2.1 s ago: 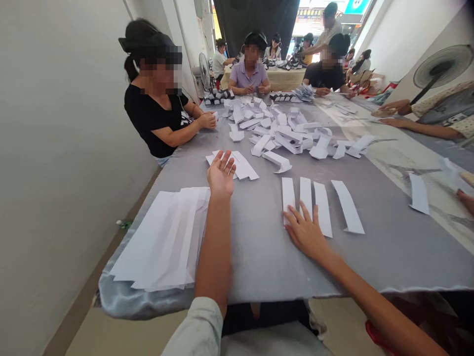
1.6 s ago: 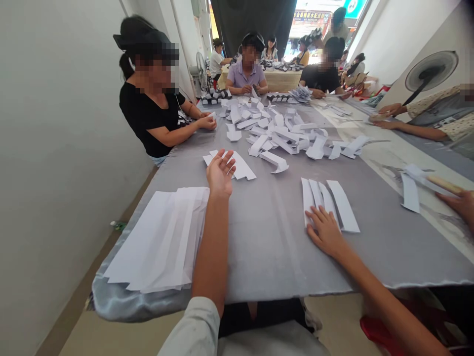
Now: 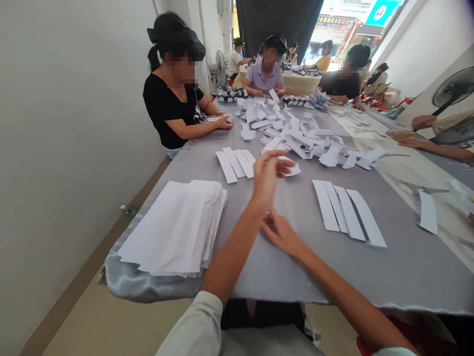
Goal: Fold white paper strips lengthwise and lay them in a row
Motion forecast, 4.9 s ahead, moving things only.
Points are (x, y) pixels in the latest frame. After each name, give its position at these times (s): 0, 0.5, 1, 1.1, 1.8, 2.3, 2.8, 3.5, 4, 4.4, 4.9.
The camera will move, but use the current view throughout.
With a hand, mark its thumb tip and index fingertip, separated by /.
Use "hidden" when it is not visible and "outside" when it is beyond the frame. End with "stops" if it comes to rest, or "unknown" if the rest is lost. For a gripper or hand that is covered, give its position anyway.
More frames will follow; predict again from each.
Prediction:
white paper strip: (194, 225) (192, 227) (188, 225) (185, 234) (215, 196) (278, 142) (282, 140) (305, 151) (305, 147) (297, 139) (292, 149)
left hand: (279, 159)/(285, 154) (348, 194)/(373, 200) (339, 186)/(361, 191) (339, 186)/(360, 192) (332, 183)/(350, 186) (264, 159)/(263, 152) (274, 158)/(270, 158) (275, 179)/(279, 178) (276, 173)/(284, 166) (276, 160)/(266, 147) (277, 168)/(264, 157)
right hand: (270, 221)/(269, 206) (194, 231)/(213, 208) (201, 228)/(208, 216) (199, 225)/(207, 220) (221, 193)/(226, 200) (274, 156)/(271, 161) (276, 154)/(272, 160) (305, 147)/(299, 157) (300, 147)/(291, 153) (281, 151)/(274, 160) (277, 155)/(280, 175)

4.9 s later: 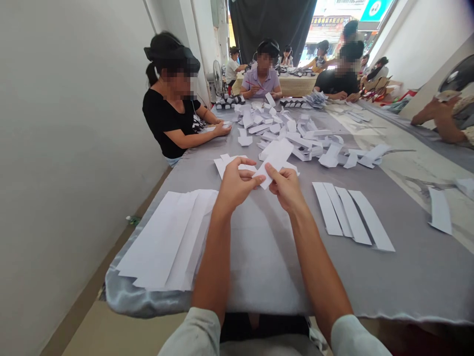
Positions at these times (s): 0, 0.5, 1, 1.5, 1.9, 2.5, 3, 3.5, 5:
white paper strip: hidden (274, 187) (233, 156) (235, 170) (230, 170) (222, 167) stops
white paper strip: (190, 239) (190, 239) (190, 239) (190, 239) (190, 239) (190, 227) (168, 252) (252, 155) (239, 133)
left hand: (269, 176)/(256, 166) (262, 200)/(256, 189) (234, 173)/(232, 173) (244, 181)/(238, 177) (248, 184)/(245, 175) (255, 184)/(257, 177) (256, 180)/(258, 173) unknown
right hand: (267, 164)/(274, 183) (320, 151)/(312, 161) (338, 150)/(328, 160) (302, 153)/(296, 162) (209, 208)/(211, 205) (161, 287)/(163, 264) (162, 267)/(146, 271) (270, 166)/(270, 163) (265, 167)/(265, 164)

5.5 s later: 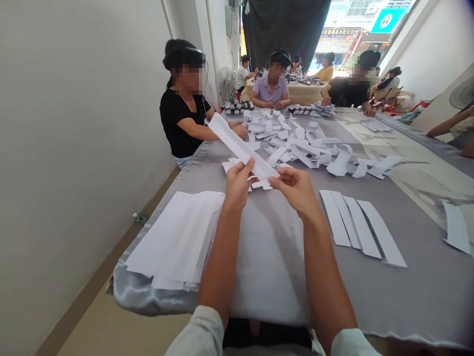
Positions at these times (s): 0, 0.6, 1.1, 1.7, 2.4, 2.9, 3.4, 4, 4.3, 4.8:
white paper strip: (241, 149) (257, 153) (241, 136) (261, 130) (265, 135) (285, 131) (296, 133) (297, 147) (294, 151) (292, 154)
left hand: (258, 158)/(258, 162) (268, 160)/(268, 169) (267, 159)/(266, 163) (276, 175)/(267, 176) (277, 175)/(266, 173) (280, 173)/(269, 166) (275, 172)/(257, 164) (284, 175)/(264, 170) (286, 174)/(264, 172) (292, 173)/(270, 177)
right hand: (268, 178)/(269, 177) (268, 172)/(271, 174) (269, 170)/(264, 170) (271, 171)/(273, 167) (274, 171)/(273, 175) (280, 165)/(283, 158) (266, 173)/(260, 165) (281, 165)/(270, 166) (284, 164)/(273, 164) (287, 166)/(277, 167)

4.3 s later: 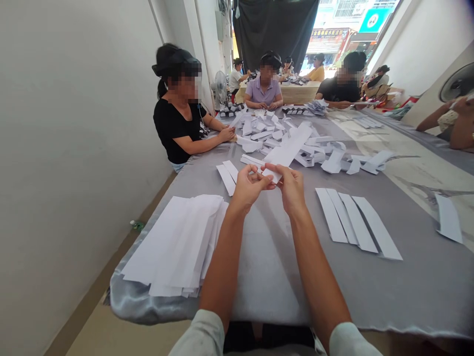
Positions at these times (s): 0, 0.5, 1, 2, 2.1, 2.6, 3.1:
white paper strip: (287, 151) (286, 154) (290, 163) (306, 189) (307, 194) (274, 160) (242, 172)
left hand: (279, 175)/(258, 173) (285, 173)/(264, 178) (296, 179)/(273, 185) (319, 201)/(283, 200) (320, 208)/(282, 203) (276, 172)/(257, 181) (258, 185)/(249, 180)
right hand: (277, 165)/(266, 165) (280, 166)/(271, 168) (292, 165)/(282, 167) (318, 167)/(307, 164) (320, 170)/(310, 166) (324, 182)/(319, 173) (308, 174)/(299, 170)

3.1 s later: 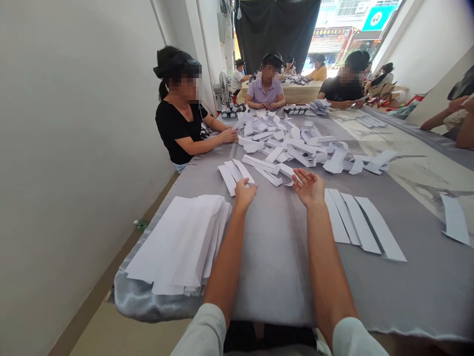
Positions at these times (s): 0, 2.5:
left hand: (259, 185)/(251, 180) (279, 175)/(282, 167)
right hand: (309, 174)/(301, 170) (307, 178)/(293, 180)

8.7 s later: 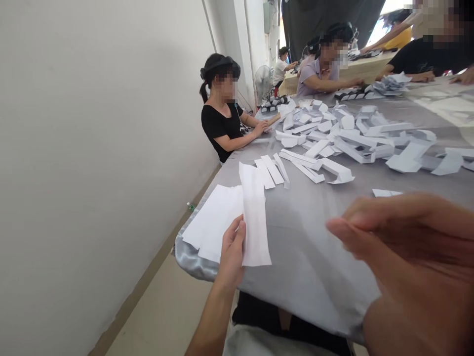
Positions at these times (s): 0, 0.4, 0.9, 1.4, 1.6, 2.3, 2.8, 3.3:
white paper strip: (254, 215) (253, 214) (270, 220) (279, 216) (282, 215) (292, 237) (299, 272) (298, 281)
left hand: (245, 222)/(248, 214) (250, 226)/(254, 223) (270, 232)/(267, 226) (279, 249)/(275, 237) (282, 254)/(281, 243) (285, 280)/(282, 258) (281, 320)/(282, 291) (273, 320)/(272, 301)
right hand: (326, 214)/(345, 224) (295, 213)/(299, 222) (277, 245)/(278, 258) (280, 254)/(280, 258) (281, 255)/(282, 260) (278, 260)/(277, 260) (300, 241)/(306, 253) (319, 229)/(321, 244)

